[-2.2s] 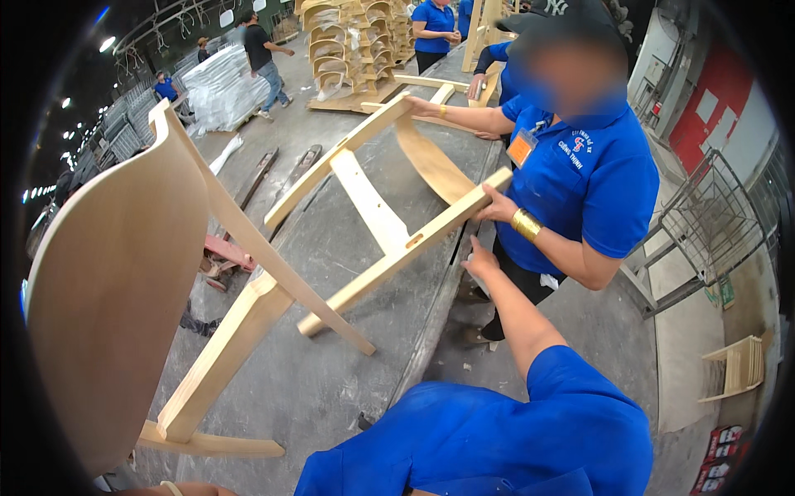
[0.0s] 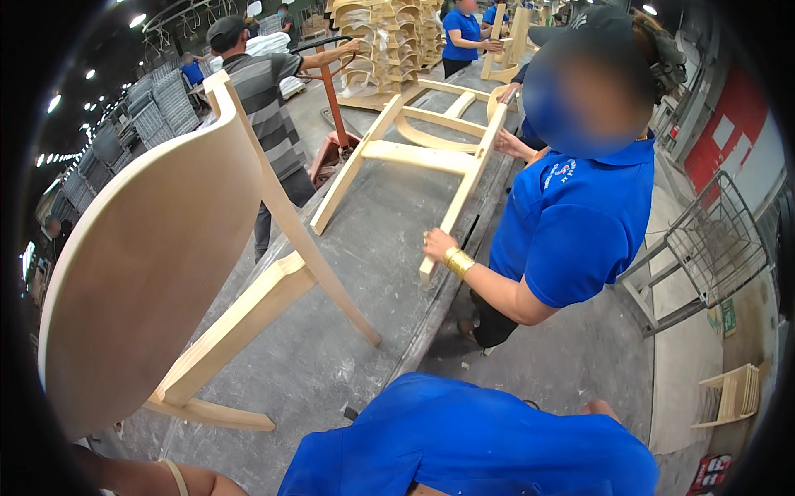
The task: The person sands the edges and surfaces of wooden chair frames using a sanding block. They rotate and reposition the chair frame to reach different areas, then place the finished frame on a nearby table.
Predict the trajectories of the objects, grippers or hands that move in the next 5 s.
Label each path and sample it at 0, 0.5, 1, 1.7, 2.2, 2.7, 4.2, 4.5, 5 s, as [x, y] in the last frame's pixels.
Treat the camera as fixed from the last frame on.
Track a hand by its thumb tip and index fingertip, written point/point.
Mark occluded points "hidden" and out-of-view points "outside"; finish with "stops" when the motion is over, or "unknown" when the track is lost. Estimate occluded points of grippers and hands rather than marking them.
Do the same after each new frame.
wooden chair frame with curved backrest: hidden hidden hidden [159, 288] [224, 402] [280, 434] [239, 360] [217, 347] [194, 329]
folded grey sandpaper: hidden [465, 355] [419, 352] [440, 316] [389, 306] hidden [367, 266] [359, 267] [309, 146]
right hand: [571, 413]/[578, 409] [448, 353]/[452, 344] [420, 336]/[421, 338] [440, 309]/[435, 299] [390, 303]/[387, 299] [407, 292]/[402, 285] [366, 281]/[347, 243] [350, 283]/[338, 245] [300, 157]/[273, 124]

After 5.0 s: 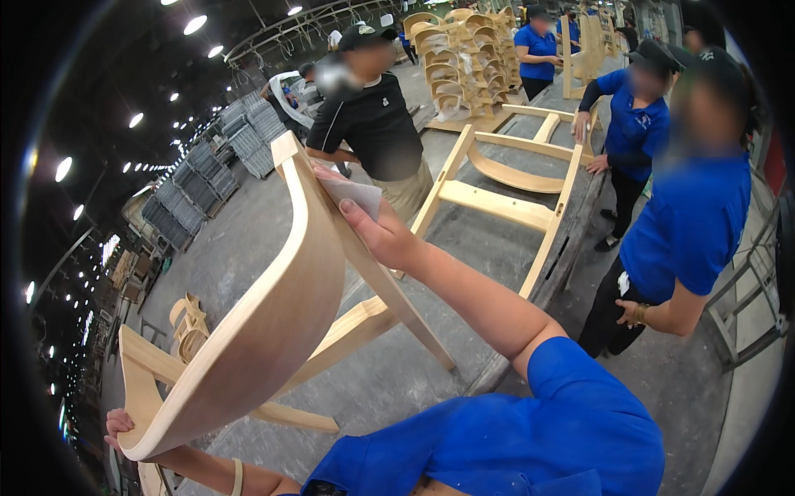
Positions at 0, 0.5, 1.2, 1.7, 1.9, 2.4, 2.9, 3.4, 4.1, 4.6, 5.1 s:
wooden chair frame with curved backrest: [261, 341] [268, 343] [267, 348] [273, 329] [306, 405] [312, 453] [306, 438] [300, 442] [285, 394] [272, 335] [270, 287]
folded grey sandpaper: [356, 196] [339, 158] [344, 170] [426, 220] [450, 235] [357, 321] [343, 303] [369, 296] [329, 296] [337, 307] [344, 315]
left hand: [107, 434]/[126, 430] [107, 441]/[125, 436] [107, 439]/[122, 434] [110, 416]/[125, 409] [122, 446]/[137, 442] [138, 456]/[143, 448] [329, 403]/[324, 383] [299, 205]/[281, 175] [335, 332]/[325, 303] [341, 332]/[326, 313] [337, 313]/[330, 302]
right hand: [346, 208]/[322, 176] [334, 169]/[329, 150] [325, 175]/[318, 160] [379, 256]/[365, 237] [435, 245]/[436, 241] [366, 308]/[366, 283] [358, 306]/[353, 295] [365, 297]/[358, 283] [361, 292]/[344, 278] [329, 322]/[324, 305] [329, 403]/[320, 403]

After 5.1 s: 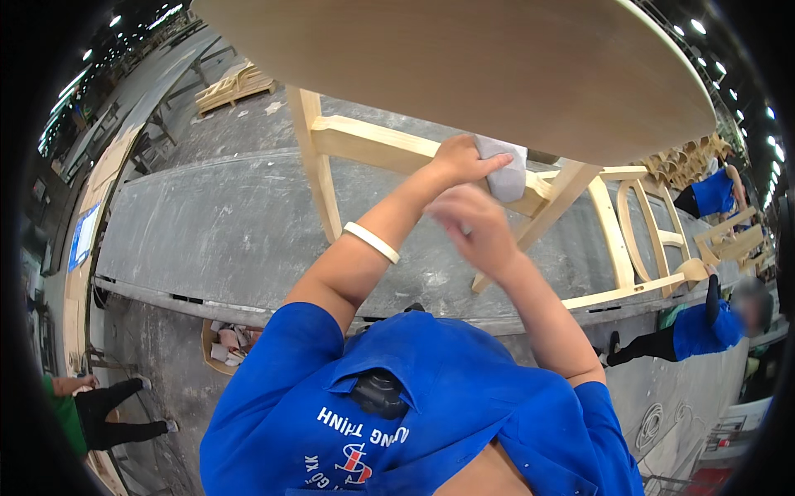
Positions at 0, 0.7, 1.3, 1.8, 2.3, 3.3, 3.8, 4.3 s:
wooden chair frame with curved backrest: [472, 81] [480, 83] [501, 83] [467, 50] [427, 46] [469, 84] [465, 85] [459, 81]
folded grey sandpaper: [503, 167] [505, 168] [509, 172] [517, 167] [505, 165] [499, 183] stops
left hand: [509, 161]/[498, 146] [512, 161]/[502, 151] [517, 166]/[507, 153] [522, 168]/[492, 163] [508, 161]/[483, 146] [500, 169]/[484, 135] stops
right hand: [442, 220]/[436, 211] [399, 265]/[400, 254] [396, 273]/[375, 243] [384, 260]/[362, 231] [425, 295]/[368, 259] [431, 292]/[374, 254] [419, 304]/[391, 278] [417, 305]/[415, 282]

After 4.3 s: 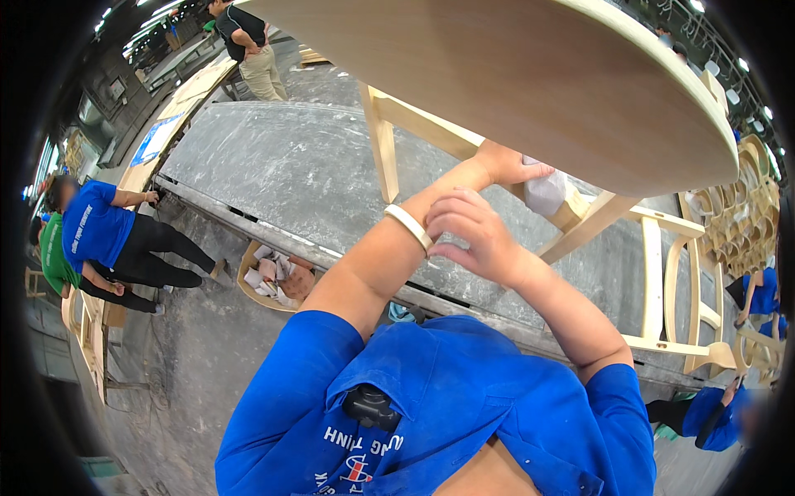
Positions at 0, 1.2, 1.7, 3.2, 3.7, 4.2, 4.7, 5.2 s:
wooden chair frame with curved backrest: [534, 87] [509, 83] [488, 76] [469, 75] [482, 73] [461, 77] [460, 78] [460, 70]
folded grey sandpaper: [544, 188] [544, 183] [536, 174] [525, 175] [526, 177] [523, 178] [520, 173] [515, 169]
left hand: [551, 173]/[550, 140] [546, 168]/[545, 140] [539, 163]/[536, 130] [530, 157]/[524, 134] [530, 159]/[528, 128] [526, 157]/[526, 133] [524, 155]/[521, 130] [518, 151]/[510, 136]
right hand: [434, 260]/[438, 236] [449, 246]/[410, 197] [430, 240]/[401, 204] [403, 247]/[392, 232] [447, 255]/[445, 243] [442, 260]/[436, 251] [431, 259]/[431, 247] [433, 250]/[431, 240]

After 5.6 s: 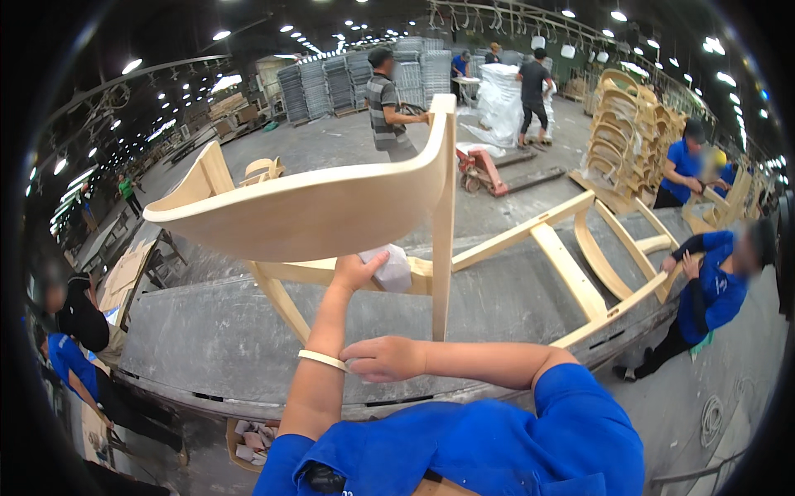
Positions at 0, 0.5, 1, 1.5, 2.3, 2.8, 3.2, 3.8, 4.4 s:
wooden chair frame with curved backrest: [311, 217] [337, 218] [336, 201] [340, 211] [329, 224] [317, 224] [315, 237] [294, 235] [273, 191]
folded grey sandpaper: [390, 268] [399, 270] [399, 264] [403, 270] [397, 275] [399, 274] [404, 278] [396, 273] [158, 224]
left hand: [385, 255]/[374, 244] [393, 257]/[382, 236] [397, 254]/[383, 234] [395, 256]/[382, 235] [392, 259]/[382, 238] [392, 261]/[385, 243] [397, 264]/[385, 240] [377, 252]/[368, 236] [154, 259]/[169, 223]
right hand: [363, 377]/[356, 369] [372, 373]/[364, 367] [346, 354]/[349, 352] [474, 238]/[499, 232] [442, 118]/[464, 108] [452, 99]/[458, 95] [448, 121]/[445, 104] [298, 256]/[310, 188] [473, 150]/[476, 121]

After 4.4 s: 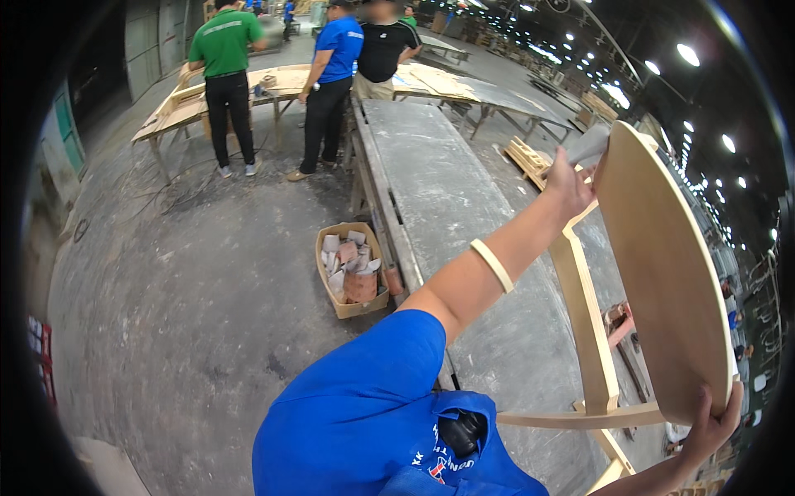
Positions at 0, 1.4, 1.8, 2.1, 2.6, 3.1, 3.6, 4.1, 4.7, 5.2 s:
wooden chair frame with curved backrest: [665, 267] [88, 261] [168, 144] [176, 141] [156, 137] [156, 132] [156, 128] [154, 142] [154, 135] [158, 133]
folded grey sandpaper: [585, 145] [81, 254] [131, 182] [136, 175] [124, 156] [128, 158] [133, 155] [135, 168] [141, 156] [155, 163]
left hand: [559, 149]/[586, 154] [91, 250]/[103, 235] [128, 184]/[141, 184] [130, 179]/[141, 173] [119, 156]/[129, 151] [125, 157]/[132, 155] [130, 154]/[138, 151] [131, 167]/[137, 166] [137, 156]/[143, 157] [129, 184]/[131, 192]
right hand: [709, 392]/[722, 385] [330, 159]/[301, 190] [304, 139]/[292, 152] [277, 138]/[272, 143] [222, 156]/[224, 155] [203, 145]/[211, 141] [196, 138]/[206, 132] [189, 148]/[197, 141] [189, 138]/[196, 133] [187, 152]/[195, 151]

